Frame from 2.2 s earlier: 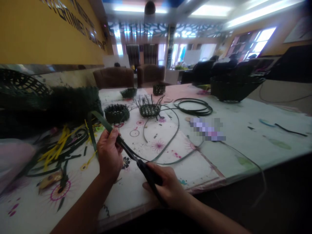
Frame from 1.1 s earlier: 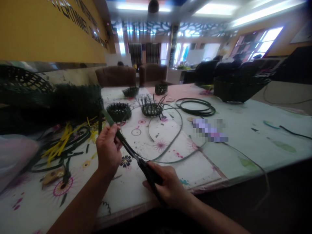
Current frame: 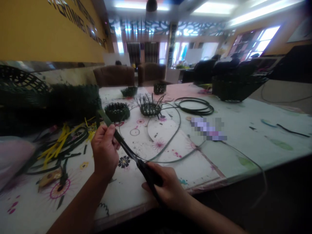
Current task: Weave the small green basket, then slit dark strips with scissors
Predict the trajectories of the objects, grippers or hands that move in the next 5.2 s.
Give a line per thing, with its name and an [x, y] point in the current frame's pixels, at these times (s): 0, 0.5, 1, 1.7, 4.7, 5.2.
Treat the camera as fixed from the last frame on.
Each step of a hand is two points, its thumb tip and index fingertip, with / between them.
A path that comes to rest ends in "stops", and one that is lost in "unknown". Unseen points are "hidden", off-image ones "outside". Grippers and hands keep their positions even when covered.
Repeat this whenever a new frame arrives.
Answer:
black-handled scissors: [143, 168] [145, 167] [144, 166] [144, 167] [185, 137] [185, 140]
right hand: [144, 186]/[143, 172] [144, 185]/[143, 173] [144, 186]/[143, 171] [144, 185]/[143, 175] [191, 145]/[185, 136] [180, 148]/[169, 134]

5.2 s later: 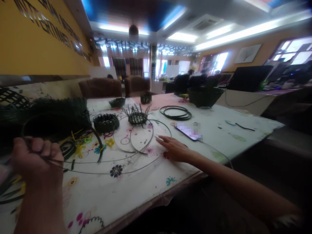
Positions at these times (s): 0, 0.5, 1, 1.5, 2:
long dark green strip: hidden [56, 171] [60, 164] [67, 157] [83, 145]
right hand: [167, 151]/[156, 139] [152, 138]/[152, 137] [157, 87]/[157, 89] [128, 54]/[124, 54] [125, 93]/[116, 89]

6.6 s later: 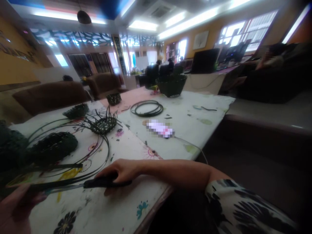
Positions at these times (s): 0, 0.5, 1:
right hand: [105, 196]/[94, 180] [102, 200]/[93, 181] [99, 210]/[94, 192]

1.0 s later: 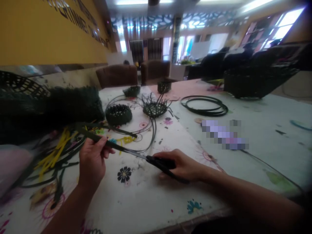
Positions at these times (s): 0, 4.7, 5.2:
right hand: [160, 181]/[152, 163] [160, 178]/[155, 157] [161, 180]/[155, 158]

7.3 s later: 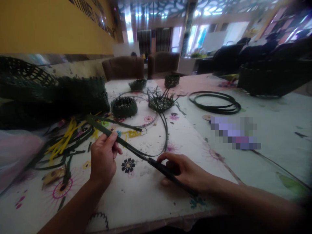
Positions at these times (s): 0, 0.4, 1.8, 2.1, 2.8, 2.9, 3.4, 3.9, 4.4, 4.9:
black-handled scissors: [161, 168] [158, 168] [148, 161] [150, 161] [159, 167] [159, 167] [159, 169] [158, 167] stops
long dark green strip: [120, 141] [121, 141] [112, 139] [114, 139] [118, 140] [118, 140] [118, 140] [120, 142] [117, 140] [119, 142]
left hand: [118, 133]/[114, 144] [118, 133]/[115, 145] [110, 131]/[106, 139] [111, 131]/[108, 139] [116, 132]/[114, 141] [116, 132]/[114, 141] [114, 132]/[113, 141] [118, 134]/[117, 145] [112, 132]/[114, 137] [115, 134]/[115, 139]
right hand: [160, 185]/[157, 168] [158, 197]/[153, 167] [146, 180]/[148, 159] [147, 179]/[150, 159] [155, 182]/[151, 169] [155, 183]/[150, 170] [153, 186]/[152, 176] [153, 184]/[149, 166] [153, 187]/[152, 175] [152, 187]/[148, 167]

